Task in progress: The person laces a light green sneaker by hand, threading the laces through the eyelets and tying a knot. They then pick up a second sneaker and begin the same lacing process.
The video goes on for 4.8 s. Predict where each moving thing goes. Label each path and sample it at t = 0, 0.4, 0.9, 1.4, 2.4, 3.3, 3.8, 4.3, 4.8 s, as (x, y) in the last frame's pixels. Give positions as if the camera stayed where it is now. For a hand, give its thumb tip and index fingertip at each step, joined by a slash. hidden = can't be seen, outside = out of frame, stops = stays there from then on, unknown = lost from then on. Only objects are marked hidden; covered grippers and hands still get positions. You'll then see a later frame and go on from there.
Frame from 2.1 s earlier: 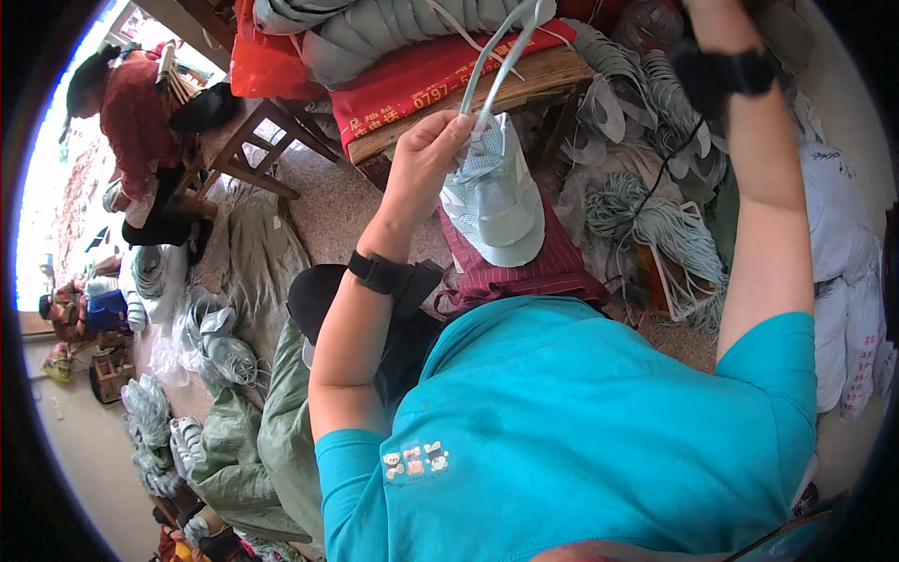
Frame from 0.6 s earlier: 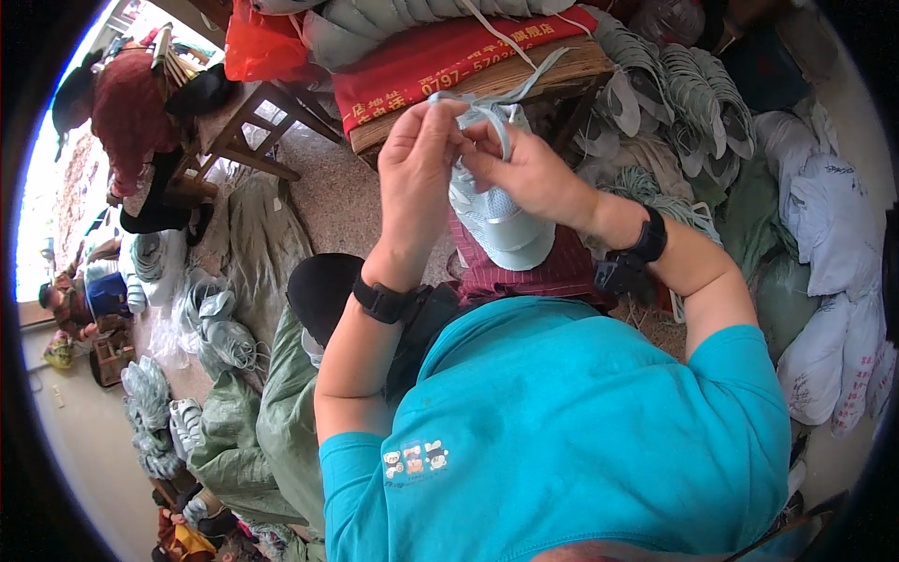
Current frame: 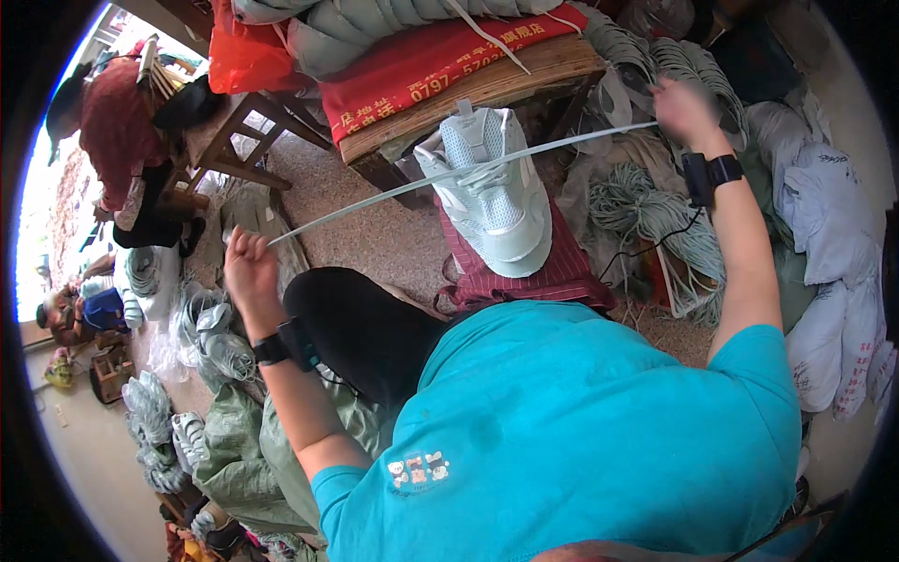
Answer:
light green shoelace: (480, 169) (472, 176) (484, 175) (479, 176) (484, 170) (486, 172) (478, 173) (458, 156) (482, 164)
left hand: (233, 232)/(237, 236) (295, 199)/(304, 188) (435, 185)/(446, 192) (438, 181)/(432, 194) (449, 166)/(439, 173) (462, 170)/(454, 159) (452, 159)/(441, 156) (450, 172)/(450, 159) (458, 167)/(452, 160)
right hand: (656, 77)/(648, 86) (585, 123)/(573, 126) (522, 155)/(535, 171) (516, 150)/(510, 130) (498, 143)/(509, 143) (496, 151)/(492, 141) (479, 152)/(471, 138) (258, 77)/(261, 69) (417, 40)/(410, 33)

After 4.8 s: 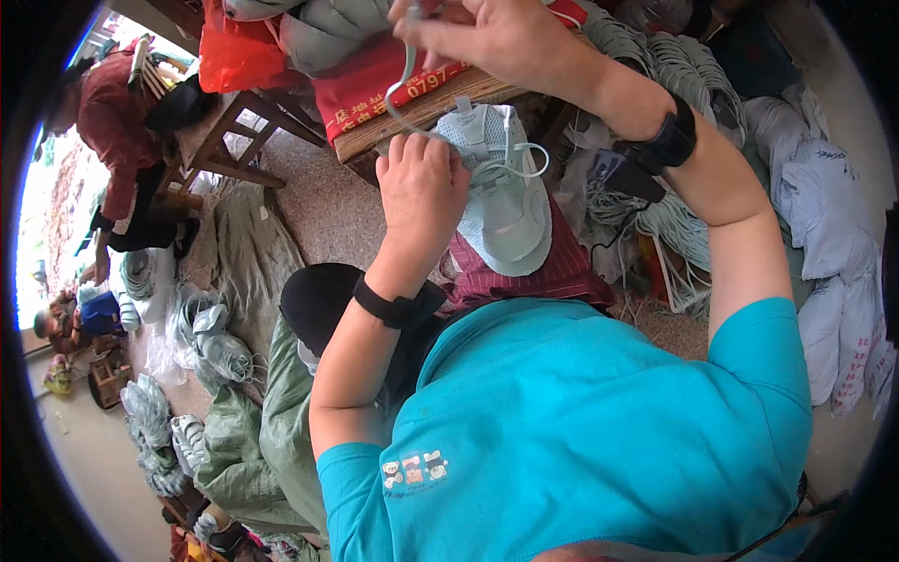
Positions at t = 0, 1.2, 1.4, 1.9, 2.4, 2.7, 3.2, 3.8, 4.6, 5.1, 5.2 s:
light green shoelace: (485, 162) (500, 154) (498, 152) (482, 156) (478, 157) (477, 156) (478, 158) (471, 166) (467, 168) (474, 163) (478, 160)
left hand: (458, 163)/(452, 157) (477, 175)/(459, 174) (446, 167)/(433, 174) (430, 150)/(421, 145) (418, 160)/(411, 145) (352, 158)/(349, 155) (307, 212)/(307, 210) (353, 194)/(351, 193) (354, 206)/(353, 200) (309, 229)/(310, 228) (300, 232)/(310, 241)
right hand: (418, 33)/(411, 26) (624, 47)/(626, 33) (714, 57)/(722, 56) (518, 142)/(518, 120) (502, 146)/(501, 134) (508, 129)/(520, 132) (551, 127)/(554, 130) (493, 161)/(488, 149) (500, 155)/(498, 148) (539, 133)/(538, 128) (576, 85)/(564, 86)

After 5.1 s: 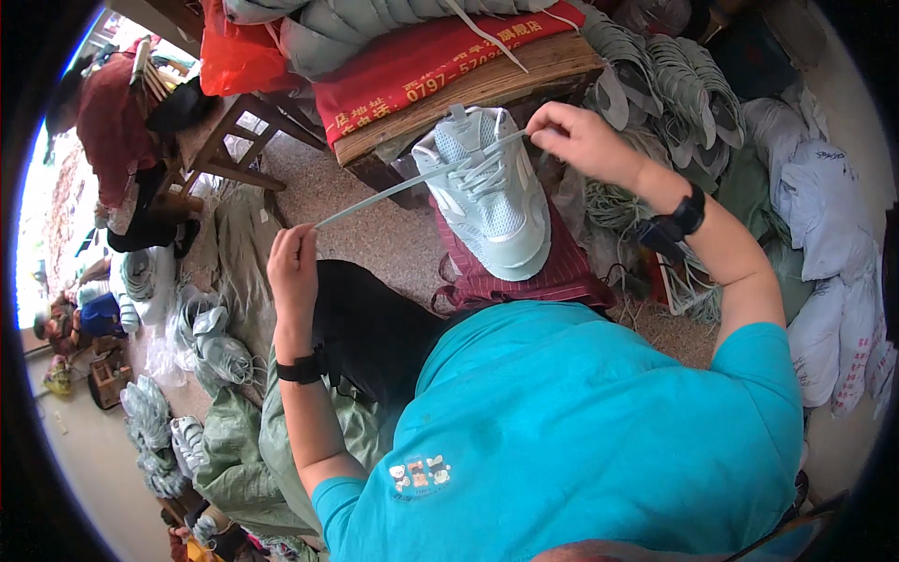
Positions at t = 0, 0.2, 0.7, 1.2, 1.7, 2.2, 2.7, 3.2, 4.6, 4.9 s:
left hand: (308, 232)/(309, 231) (300, 235)/(309, 244) (208, 259)/(215, 253) (403, 174)/(407, 169) (430, 176)/(429, 183) (432, 173)/(424, 168) (441, 165)/(442, 149) (453, 161)/(446, 163) (377, 129)/(410, 138) (356, 144)/(394, 147)
right hand: (537, 135)/(535, 130) (572, 87)/(560, 88) (727, 64)/(721, 44) (550, 108)/(534, 106) (517, 139)/(516, 138) (513, 141)/(497, 122) (527, 134)/(506, 119) (513, 138)/(520, 131) (432, 75)/(430, 99) (432, 48)/(414, 80)

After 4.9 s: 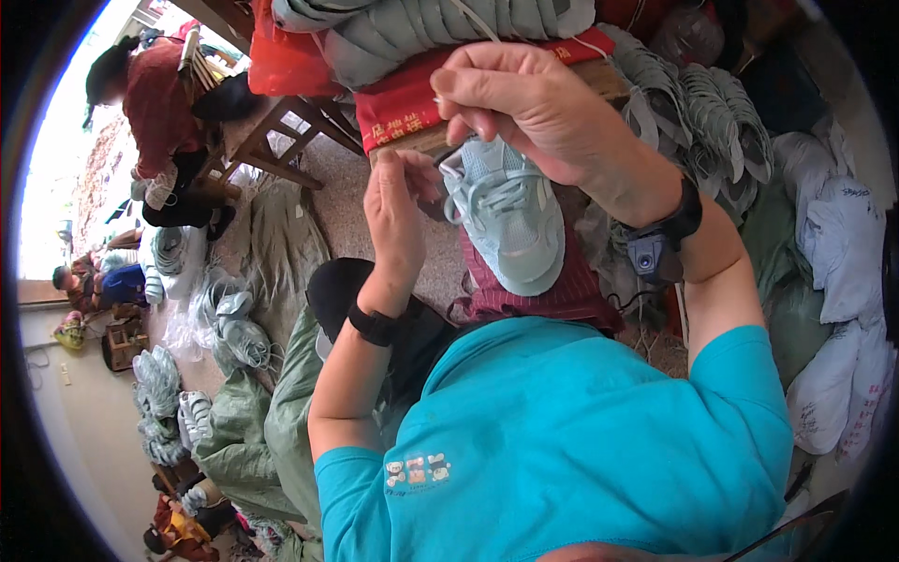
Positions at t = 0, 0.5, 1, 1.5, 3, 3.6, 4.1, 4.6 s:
light green sneaker upper: (508, 214) (508, 214) (508, 214) (511, 208) (510, 206) (521, 201) (591, 119) (573, 9)
light green shoelace: (494, 190) (500, 176) (499, 180) (502, 186) (500, 178) (515, 172) (516, 113) hidden
left hand: (388, 154)/(424, 160) (478, 136)/(492, 132) (374, 167)/(394, 163) (449, 184)/(458, 195) (466, 127)/(466, 138) (482, 171)/(464, 132) (505, 106)/(498, 43) outside/(455, 3)
right hand: (452, 77)/(437, 104) (461, 84)/(442, 99) (545, 137)/(543, 135) (537, 150)/(535, 136) (484, 103)/(490, 106) (564, 106)/(536, 121) (740, 93)/(576, 67) outside

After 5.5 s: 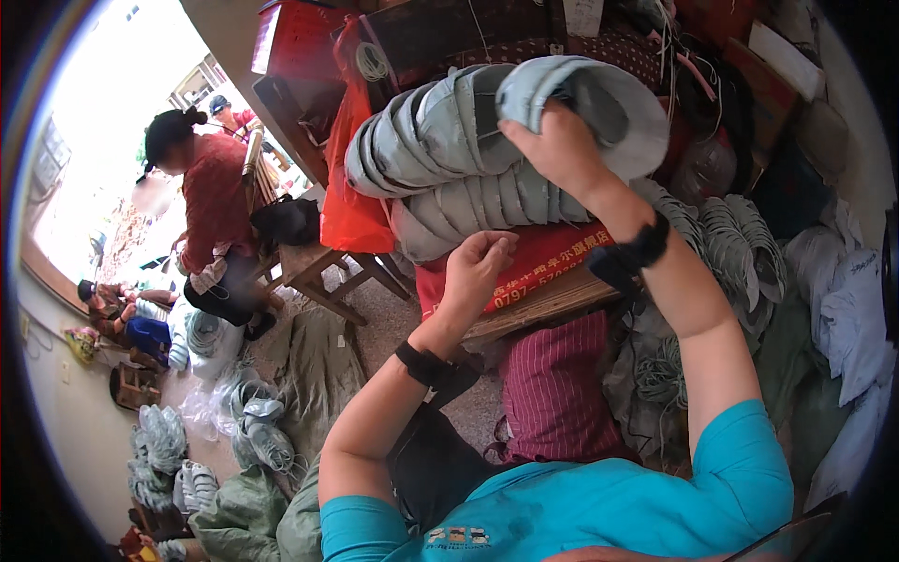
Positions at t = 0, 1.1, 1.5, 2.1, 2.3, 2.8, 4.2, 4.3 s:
light green sneaker upper: (583, 115) (545, 127) stops
light green sneaker upper: hidden hidden hidden (372, 451) (382, 453) (385, 432) (523, 293) (530, 278)
white tie strap: hidden (521, 156) (540, 162) (568, 173) (577, 183) (542, 226) stops
left hand: (505, 239)/(513, 237) (515, 151)/(542, 151) (433, 285)/(456, 282) (353, 480)/(359, 479) (365, 466)/(363, 479) (384, 463)/(375, 466) (423, 414)/(389, 396) (423, 413)/(392, 393)
right hand: (504, 127)/(516, 112) (543, 162)/(538, 152) (515, 156)/(518, 148) (596, 187)/(587, 165) (627, 193)/(616, 174) (641, 229)/(634, 201) (600, 312)/(586, 303) (601, 303)/(591, 292)

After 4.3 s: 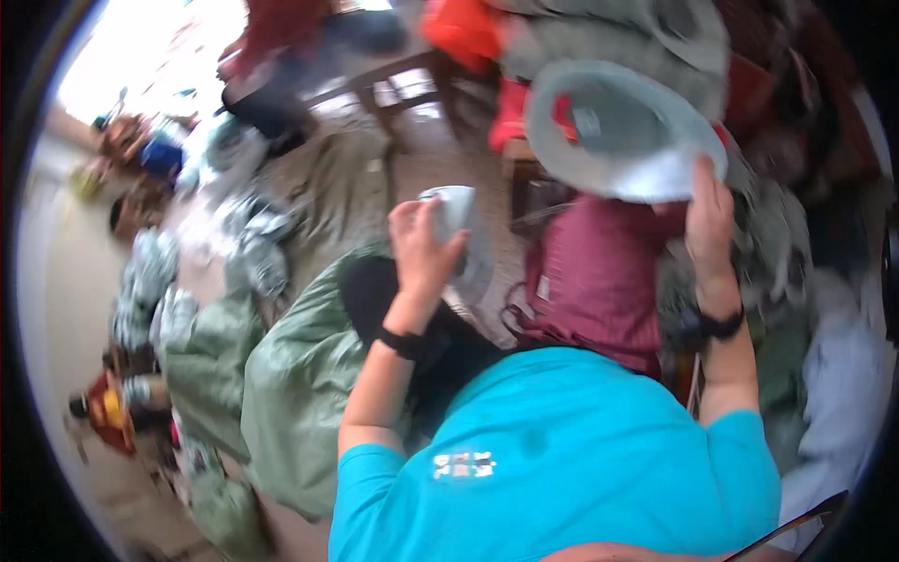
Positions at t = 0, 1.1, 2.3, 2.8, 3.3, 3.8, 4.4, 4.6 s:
light green sneaker upper: (625, 133) (622, 250) (616, 237) stops
light green sneaker upper: (457, 236) hidden (526, 229) stops
light green shoelace: hidden hidden hidden hidden (691, 343) (689, 342) (657, 265) (641, 272)
left hand: (467, 236)/(442, 202) (611, 146)/(605, 132) (595, 421)/(664, 395) (598, 473)/(624, 473) (606, 451)/(617, 466) (658, 261)/(669, 223) (581, 273)/(583, 285) (613, 279)/(615, 291)
right hand: (691, 179)/(679, 169) (628, 197)/(643, 161) (682, 333)/(687, 339) (681, 330)/(689, 332) (687, 340)/(687, 342) (680, 283)/(674, 290) (734, 259)/(735, 257) (679, 253)/(675, 227)

